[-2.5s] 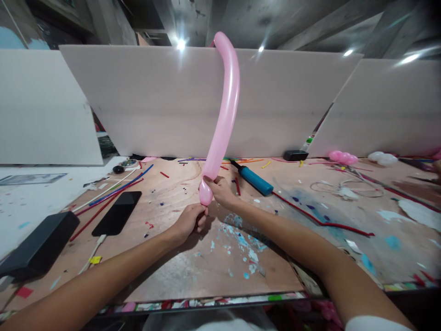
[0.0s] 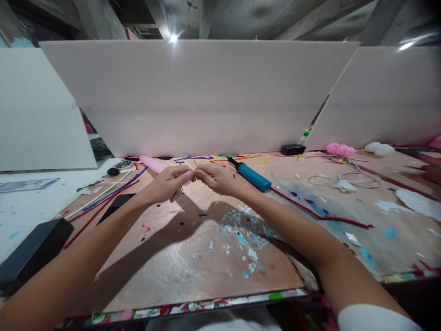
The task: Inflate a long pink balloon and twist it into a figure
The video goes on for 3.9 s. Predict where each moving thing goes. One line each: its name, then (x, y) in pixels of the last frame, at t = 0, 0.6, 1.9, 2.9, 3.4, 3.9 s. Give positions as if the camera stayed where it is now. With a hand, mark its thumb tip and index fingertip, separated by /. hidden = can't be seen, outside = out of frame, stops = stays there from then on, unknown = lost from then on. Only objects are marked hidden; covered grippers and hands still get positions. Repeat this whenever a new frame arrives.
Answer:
long pink balloon: (156, 165) (208, 131) (205, 171) (208, 187) (224, 137) (219, 87)
left hand: (196, 173)/(193, 183) (212, 102)/(222, 108) (126, 170)/(127, 172) (134, 182)/(137, 181) (152, 189)/(154, 190) (203, 202)/(205, 199)
right hand: (193, 171)/(195, 181) (215, 122)/(208, 131) (272, 119)/(261, 129) (258, 122)/(250, 131) (191, 164)/(187, 159) (190, 161)/(197, 174)

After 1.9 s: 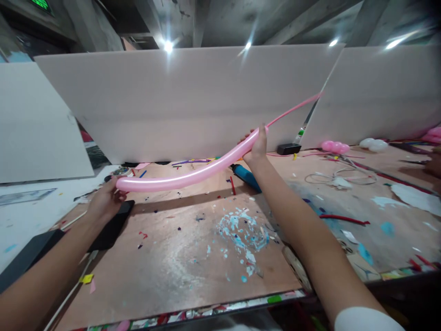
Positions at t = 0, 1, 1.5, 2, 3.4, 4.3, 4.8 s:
long pink balloon: (200, 175) (204, 190) (217, 140) (208, 92) (177, 118) (188, 106) (204, 119)
left hand: (121, 177)/(122, 178) (129, 188)/(133, 187) (147, 195)/(149, 196) (199, 206)/(200, 203) (193, 213)/(193, 211) (189, 208)/(190, 206) (190, 198)/(188, 209)
right hand: (263, 121)/(253, 130) (249, 124)/(243, 133) (183, 168)/(181, 164) (182, 166)/(190, 178) (171, 189)/(181, 194) (169, 186)/(175, 196) (182, 170)/(186, 177)

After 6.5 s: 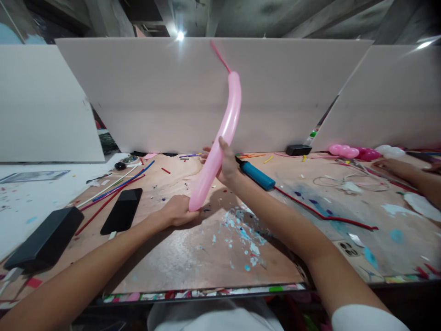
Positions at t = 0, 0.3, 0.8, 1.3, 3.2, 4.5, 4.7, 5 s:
long pink balloon: (223, 138) (235, 148) (238, 164) (235, 170) (228, 133) (245, 130) (246, 130) (247, 134)
left hand: (200, 210)/(193, 213) (195, 215)/(192, 218) (165, 192)/(161, 193) (160, 194)/(157, 196) (193, 207)/(190, 212) (180, 205)/(178, 211) stops
right hand: (213, 139)/(208, 147) (254, 115)/(238, 126) (296, 120)/(279, 127) (294, 120)/(277, 131) (219, 137)/(213, 143) (232, 136)/(233, 140) (228, 136)/(234, 142) (233, 141)/(239, 145)

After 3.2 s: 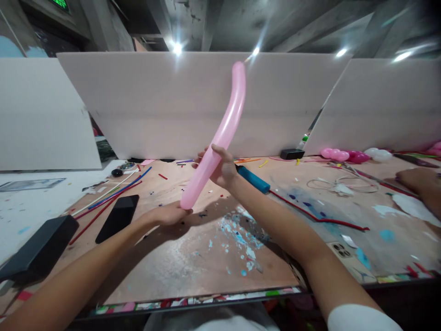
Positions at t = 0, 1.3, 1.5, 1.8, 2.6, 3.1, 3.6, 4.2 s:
long pink balloon: (223, 140) (239, 136) (240, 136) (242, 140) (235, 157) (236, 159) (236, 154) (231, 134)
left hand: (190, 212)/(187, 217) (177, 210)/(176, 216) (177, 210)/(176, 216) (176, 211)/(177, 215) (174, 209)/(170, 210) (174, 209)/(170, 211) (174, 210)/(171, 212) (179, 185)/(183, 189)
right hand: (214, 144)/(208, 150) (227, 142)/(228, 146) (224, 143)/(229, 148) (228, 147)/(234, 150) (246, 131)/(245, 138) (245, 131)/(247, 140) (246, 128)/(242, 135) (189, 172)/(188, 169)

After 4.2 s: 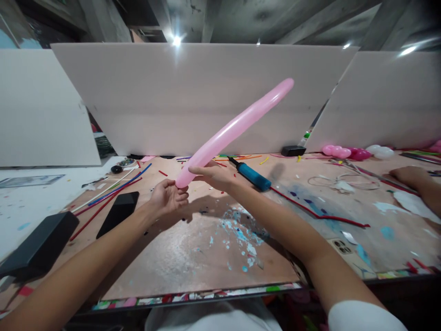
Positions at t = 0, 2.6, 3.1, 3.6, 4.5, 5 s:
long pink balloon: (233, 130) (232, 160) (235, 149) (240, 135) (242, 109) (240, 115)
blue hand pump: (253, 177) hidden hidden (330, 165) stops
left hand: (179, 182)/(183, 185) (181, 186)/(180, 184) (178, 183)/(178, 182) (179, 185)/(179, 183) (189, 202)/(192, 204) (188, 201)/(190, 205)

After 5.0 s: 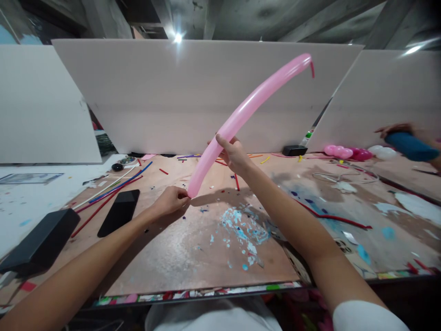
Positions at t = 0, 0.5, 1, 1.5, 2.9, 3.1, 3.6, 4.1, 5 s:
long pink balloon: (243, 114) (237, 116) (240, 136) (233, 156) (245, 124) (246, 105) (237, 87) (209, 116) (225, 125)
left hand: (189, 200)/(191, 204) (189, 202)/(188, 206) (183, 198)/(181, 204) (171, 178)/(169, 182) (195, 201)/(194, 208) (198, 199)/(195, 207) (199, 201)/(196, 209) (203, 210)/(202, 218) (200, 208)/(196, 216)
right hand: (216, 134)/(218, 135) (215, 137)/(214, 139) (249, 116)/(245, 122) (300, 136)/(283, 139) (227, 139)/(223, 143) (214, 156)/(209, 157) (199, 158)/(192, 162) (197, 159)/(200, 173) (215, 143)/(208, 159)

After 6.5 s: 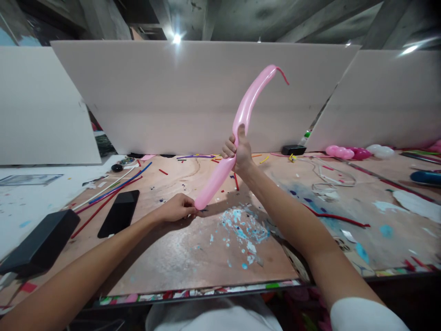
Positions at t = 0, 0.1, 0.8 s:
long pink balloon: (240, 127) (243, 123) (235, 154)
left hand: (198, 212)/(196, 219) (198, 211)/(198, 218) (167, 188)/(165, 193)
right hand: (245, 118)/(234, 141) (248, 117)/(232, 137) (300, 129)/(280, 132)

